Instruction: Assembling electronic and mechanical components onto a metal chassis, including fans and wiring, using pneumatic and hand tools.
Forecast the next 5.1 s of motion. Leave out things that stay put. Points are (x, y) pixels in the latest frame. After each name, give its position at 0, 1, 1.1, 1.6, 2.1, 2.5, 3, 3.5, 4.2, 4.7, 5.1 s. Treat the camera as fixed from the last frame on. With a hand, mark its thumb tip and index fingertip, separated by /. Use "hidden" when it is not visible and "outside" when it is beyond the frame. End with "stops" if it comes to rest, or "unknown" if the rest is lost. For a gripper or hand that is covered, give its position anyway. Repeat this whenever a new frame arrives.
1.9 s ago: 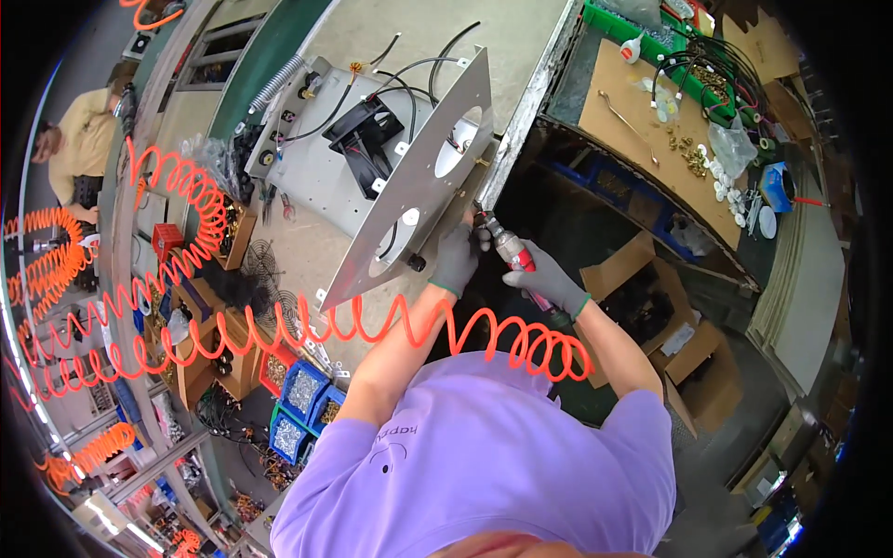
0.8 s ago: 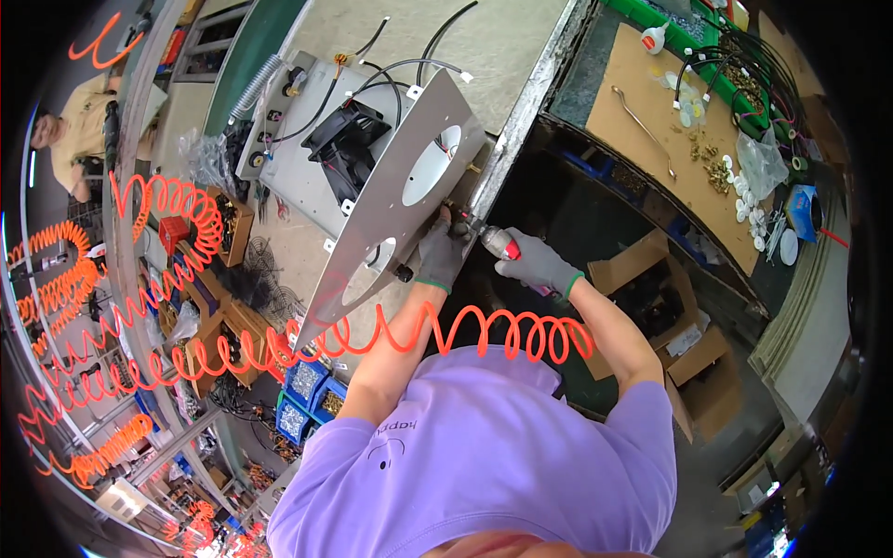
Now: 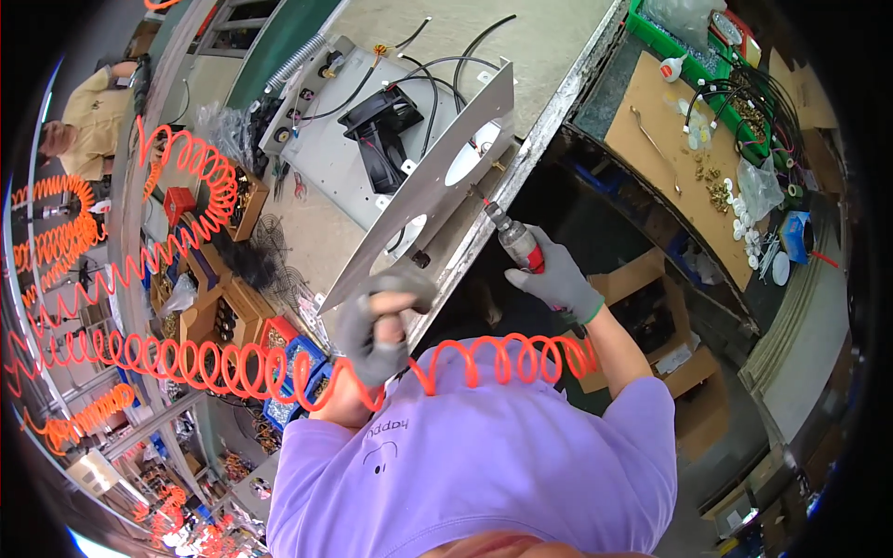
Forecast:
red and silver pneumatic screwdriver: (520, 244) (496, 238) (496, 243) (482, 265) (492, 257) (505, 286) (471, 304) (446, 348) (369, 347) (376, 340) (383, 333)
left hand: (394, 316)/(412, 294) (363, 263)/(359, 250) (363, 262)/(359, 249) (364, 260)/(359, 247) (391, 259)/(388, 237) (383, 286)/(384, 282) (289, 396)/(277, 397) (289, 398)/(283, 398) (308, 328)/(310, 318) (331, 288)/(337, 290) (328, 290)/(348, 292)
right hand: (512, 276)/(518, 234) (482, 268)/(497, 234) (482, 274)/(496, 236) (469, 295)/(482, 250) (480, 277)/(480, 246) (502, 290)/(495, 286) (486, 300)/(486, 302) (409, 334)/(410, 330) (373, 366)/(376, 360) (378, 365)/(383, 356) (388, 362)/(382, 335)

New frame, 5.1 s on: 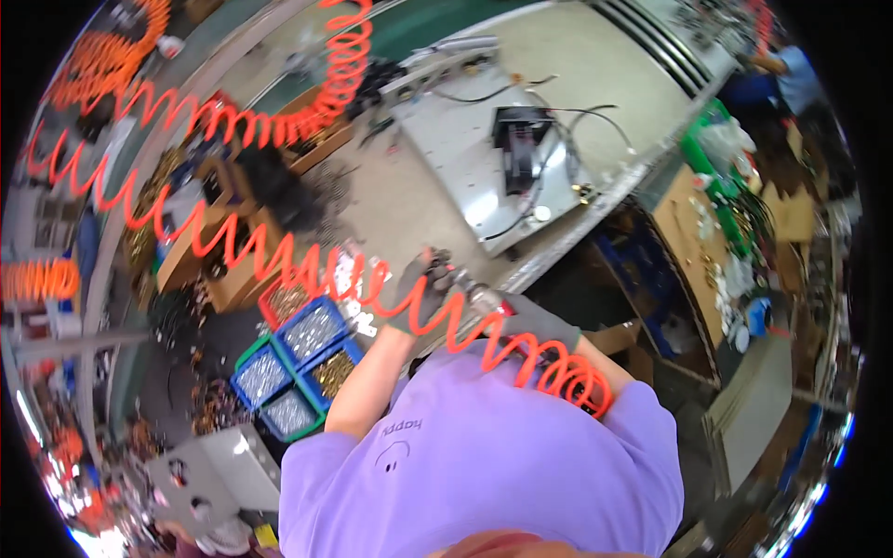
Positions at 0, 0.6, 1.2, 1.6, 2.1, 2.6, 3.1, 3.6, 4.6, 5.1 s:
red and silver pneumatic screwdriver: (487, 300) (472, 303) (465, 287) (472, 289) (486, 305) (503, 321) (559, 320) (605, 279) stops
black square cooling fan: (519, 165) (519, 165) (519, 165) (519, 165) (519, 165) (519, 165) (519, 165) (519, 165) (511, 165) (389, 39)
round wire fan guard: hidden hidden hidden hidden (429, 272) (451, 288) (513, 282) (555, 225) (547, 219) (547, 219)
left hand: (420, 248)/(437, 258) (403, 248)/(420, 256) (326, 246)/(331, 243) (300, 238)/(303, 240) (406, 283)/(399, 278) (427, 295)/(419, 292) (498, 289)/(490, 288) (546, 245)/(544, 233) (507, 206)/(497, 199) (382, 59)/(375, 62)
right hand: (493, 328)/(474, 306) (478, 328)/(461, 305) (471, 308)/(458, 299) (480, 306)/(462, 291) (496, 327)/(475, 311) (508, 346)/(488, 326) (559, 346)/(547, 327) (605, 302)/(590, 278) (600, 310)/(590, 279) (600, 312)/(594, 280)

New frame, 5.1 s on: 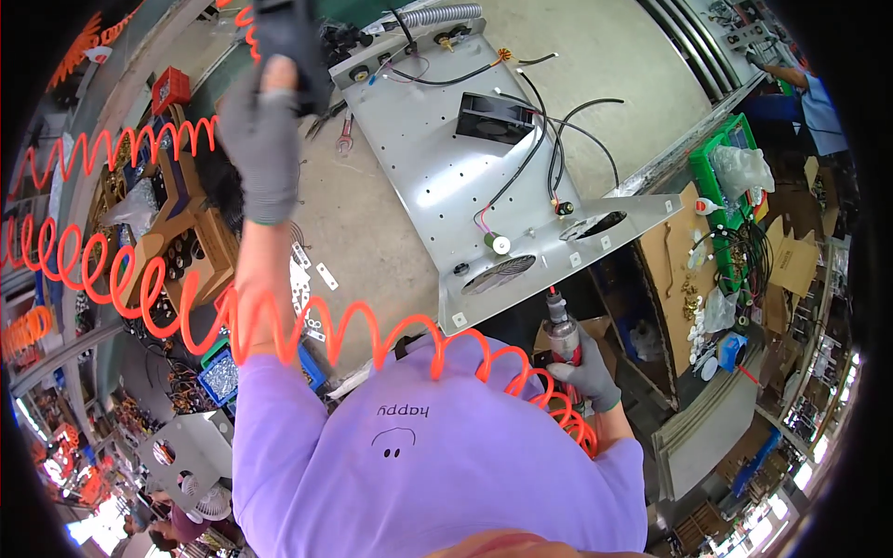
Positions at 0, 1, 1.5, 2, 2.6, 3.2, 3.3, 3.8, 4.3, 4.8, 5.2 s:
red and silver pneumatic screwdriver: (562, 336) (572, 342) (576, 340) (573, 342) (554, 350) (508, 363) (506, 363) (506, 365) (511, 351) (508, 351) (506, 358)
black square cooling fan: (293, 49) (506, 250) (508, 250) (506, 256) (499, 262) stops
left hand: (293, 73)/(292, 69) (492, 266)/(467, 273) (496, 264)/(472, 271) (497, 263)/(471, 272) (411, 278)/(419, 271) (472, 277)/(481, 285) (465, 278)/(477, 288) (466, 290)/(478, 298) (466, 271)/(482, 273) (462, 271)/(475, 276) (458, 291)/(471, 291)
right hand: (551, 369)/(554, 327) (558, 366)/(562, 333) (563, 366)/(565, 332) (561, 366)/(563, 334) (547, 371)/(543, 353) (499, 388)/(501, 366) (498, 389)/(499, 365) (498, 393)/(497, 365) (501, 374)/(500, 352) (499, 376)/(499, 356) (498, 387)/(499, 357)

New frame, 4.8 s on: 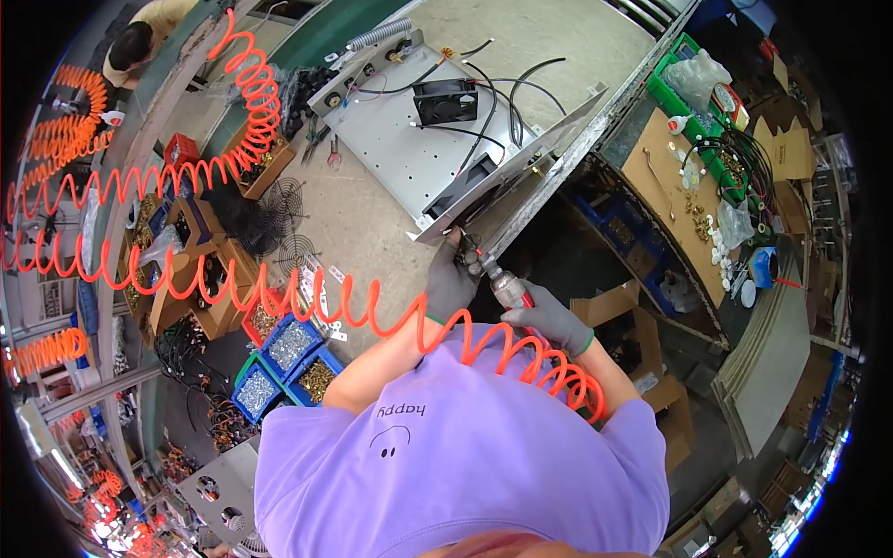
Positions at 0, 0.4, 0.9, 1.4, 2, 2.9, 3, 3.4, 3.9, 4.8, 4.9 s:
red and silver pneumatic screwdriver: (511, 292) (511, 299) (508, 297) (510, 300) (507, 301) (508, 300) (509, 300) (509, 300) (509, 300) (520, 309) (520, 310)
left hand: (451, 230)/(465, 232) (444, 237)/(457, 236) (421, 240)/(435, 241) (432, 214)/(436, 205) (434, 213)/(436, 204) (433, 212)/(438, 205) (433, 211)/(438, 204) (435, 213)/(437, 205) (434, 211)/(437, 204) (439, 220)/(441, 208) (437, 218)/(439, 207)

